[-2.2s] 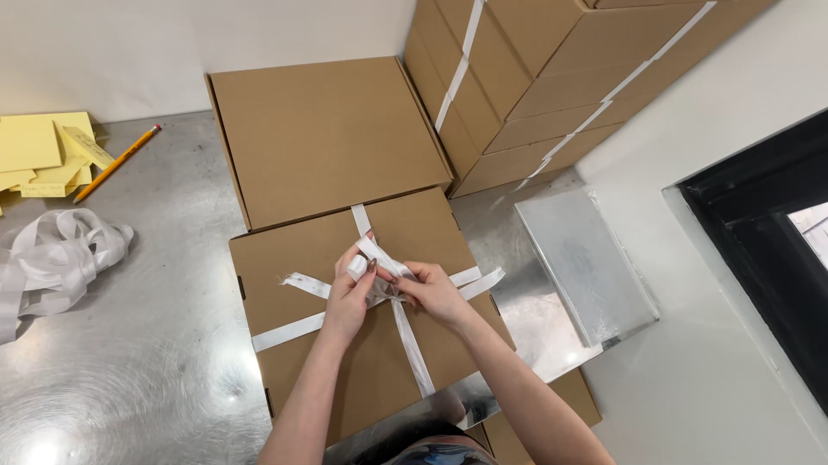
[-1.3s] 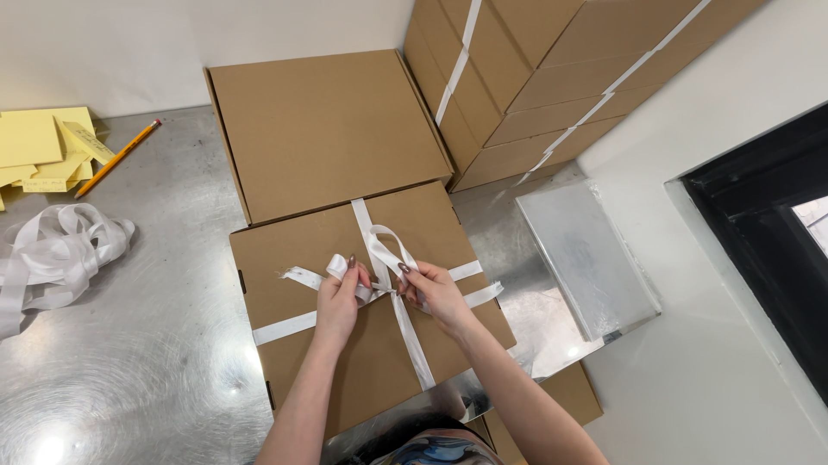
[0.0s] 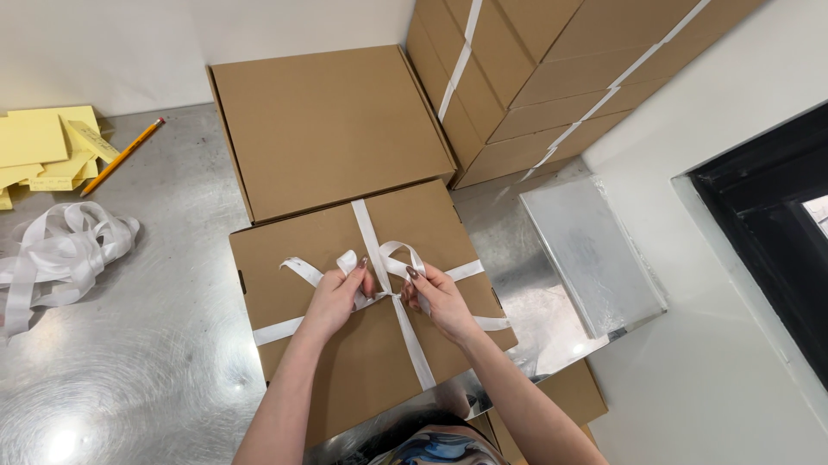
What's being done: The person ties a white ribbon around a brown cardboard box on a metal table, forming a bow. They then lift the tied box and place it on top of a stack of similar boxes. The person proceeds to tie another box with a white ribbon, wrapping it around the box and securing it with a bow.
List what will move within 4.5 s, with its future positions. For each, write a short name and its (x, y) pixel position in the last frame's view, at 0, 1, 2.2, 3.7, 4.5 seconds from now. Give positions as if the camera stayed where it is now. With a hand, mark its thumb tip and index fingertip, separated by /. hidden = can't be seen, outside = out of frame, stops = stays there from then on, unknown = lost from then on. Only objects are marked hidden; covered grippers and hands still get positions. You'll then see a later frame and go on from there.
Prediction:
left hand: (365, 265)/(370, 300) (380, 284)/(380, 278) (379, 293)/(378, 287) (381, 302)/(383, 309) (386, 283)/(377, 317)
right hand: (411, 271)/(407, 285) (389, 291)/(387, 282) (394, 279)/(392, 283) (390, 253)/(391, 252) (395, 304)/(403, 313)

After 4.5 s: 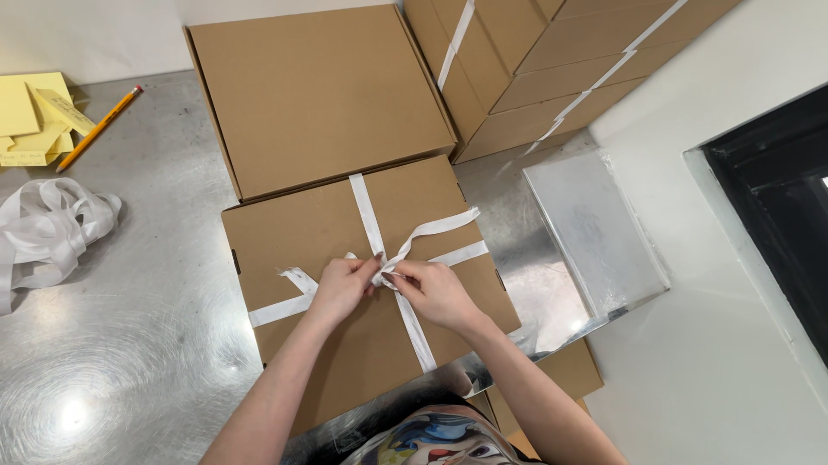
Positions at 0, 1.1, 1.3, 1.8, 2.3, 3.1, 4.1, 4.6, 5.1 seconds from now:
left hand: (385, 259)/(376, 293) (343, 262)/(345, 284) (349, 256)/(349, 267) (366, 249)/(360, 223) (367, 247)/(372, 232) (375, 278)/(377, 248) (383, 282)/(387, 258) stops
right hand: (395, 280)/(403, 290) (449, 273)/(453, 285) (447, 272)/(448, 279) (436, 279)/(432, 255) (424, 262)/(421, 265) (423, 231)/(433, 262) (420, 256)/(411, 258) (414, 246)/(408, 241) (402, 249)/(403, 250)

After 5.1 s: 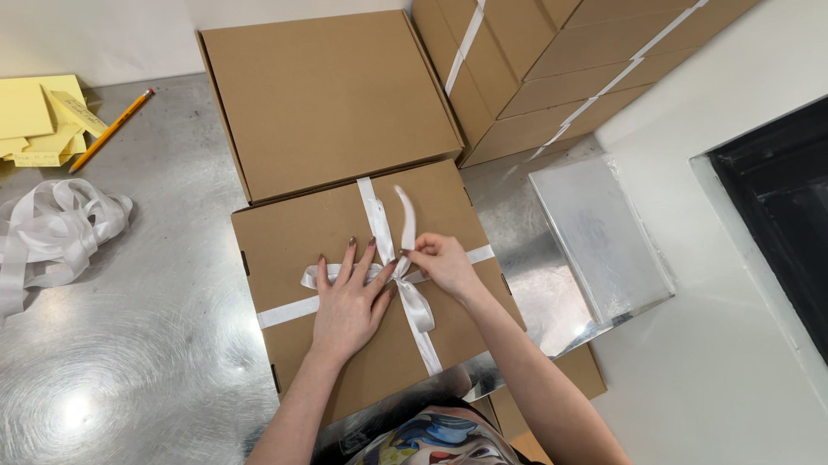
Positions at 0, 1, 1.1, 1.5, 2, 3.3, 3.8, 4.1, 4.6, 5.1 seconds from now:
brown cardboard box: (378, 285) (378, 285) (378, 285) (379, 293) (385, 307) outside outside outside outside outside
white ribbon: (399, 276) (398, 283) (398, 283) (402, 284) (404, 300) outside outside outside outside hidden
left hand: (389, 289)/(394, 266) (313, 320)/(256, 303) (311, 331)/(250, 315) (308, 350)/(245, 349) (313, 406)/(284, 410) outside outside outside unknown
right hand: (407, 257)/(408, 257) (428, 278)/(432, 241) (437, 276)/(446, 239) (468, 284)/(492, 244) (490, 342)/(496, 309) outside outside outside outside outside

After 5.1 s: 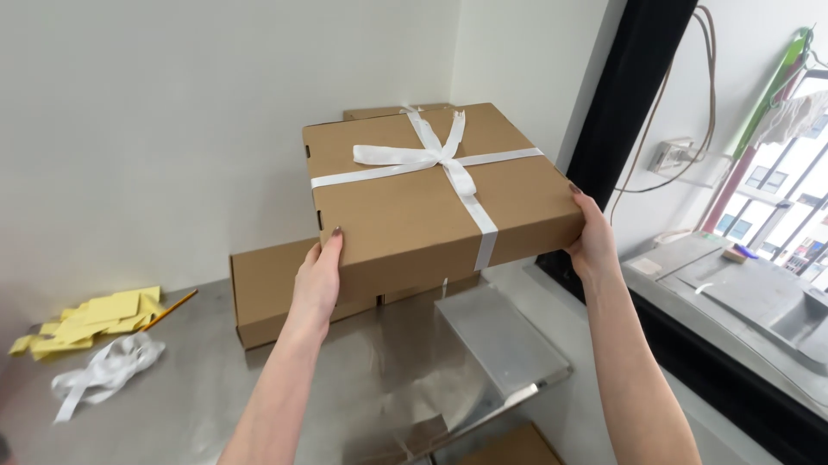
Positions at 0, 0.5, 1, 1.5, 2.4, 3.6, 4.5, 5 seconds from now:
brown cardboard box: (437, 194) (439, 125) (436, 119) (430, 111) (426, 120) stops
white ribbon: (442, 158) (446, 96) (438, 94) (433, 88) (447, 115) stops
left hand: (349, 221)/(328, 240) (375, 123)/(357, 145) (398, 107)/(370, 122) (401, 110)/(374, 104) (379, 194)/(353, 191) (198, 462)/outside (100, 457)/(75, 449) (98, 451)/(74, 442)
right hand: (573, 188)/(569, 193) (539, 107)/(540, 109) (486, 108)/(514, 98) (442, 111)/(466, 91) (440, 173)/(452, 155) (261, 420)/(271, 391) (116, 392)/(141, 380) (133, 388)/(132, 390)

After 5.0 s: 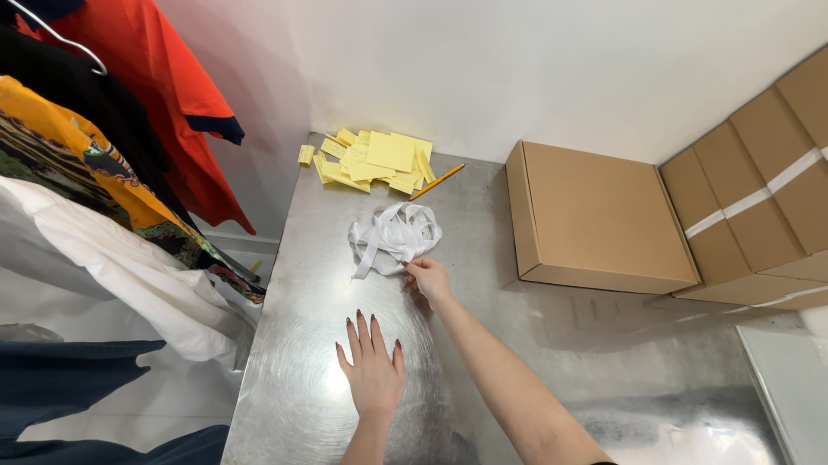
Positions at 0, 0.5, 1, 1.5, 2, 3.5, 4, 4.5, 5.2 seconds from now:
white ribbon: (397, 236) (409, 234) (430, 260) (461, 295) (487, 335) (471, 327) (463, 322) (551, 361) (644, 370)
left hand: (396, 343)/(373, 319) (394, 343)/(370, 319) (426, 316)/(405, 269) (442, 304)/(443, 309) (501, 349)/(490, 358) (367, 307)/(369, 308) (389, 343)/(390, 356) (449, 344)/(433, 366) (532, 375)/(522, 382)
right hand: (406, 267)/(407, 271) (455, 198)/(448, 202) (518, 273)/(514, 277) (708, 296)/(706, 284) (509, 374)/(500, 325) (572, 361)/(585, 328) (530, 353)/(535, 352) (676, 387)/(676, 389) outside

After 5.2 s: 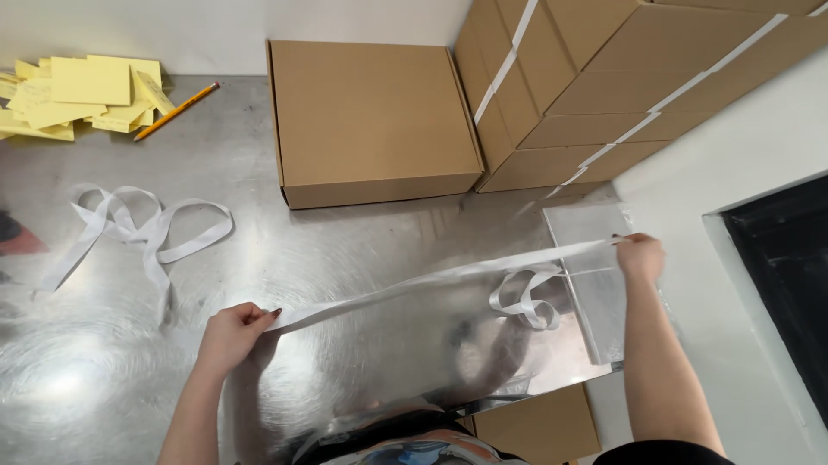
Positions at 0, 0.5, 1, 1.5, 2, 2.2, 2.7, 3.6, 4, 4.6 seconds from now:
white ribbon: (420, 282) (388, 277) (369, 279) (363, 277) (358, 301) (354, 303) (349, 291) (357, 285) (375, 283) (385, 282)
left hand: (275, 320)/(268, 330) (280, 318)/(278, 322) (282, 329)/(255, 301) (276, 338)/(271, 324) (241, 334)/(246, 334) (219, 336)/(229, 338) (197, 326)/(176, 298) (294, 325)/(272, 300) stops
right hand: (628, 247)/(622, 241) (497, 270)/(499, 236) (455, 281)/(457, 270) (456, 278)/(461, 275) (468, 275)/(466, 273) (470, 276)/(471, 274) (467, 272)/(480, 248) (419, 291)/(431, 262) (465, 273)/(482, 250) (468, 272)/(486, 249)

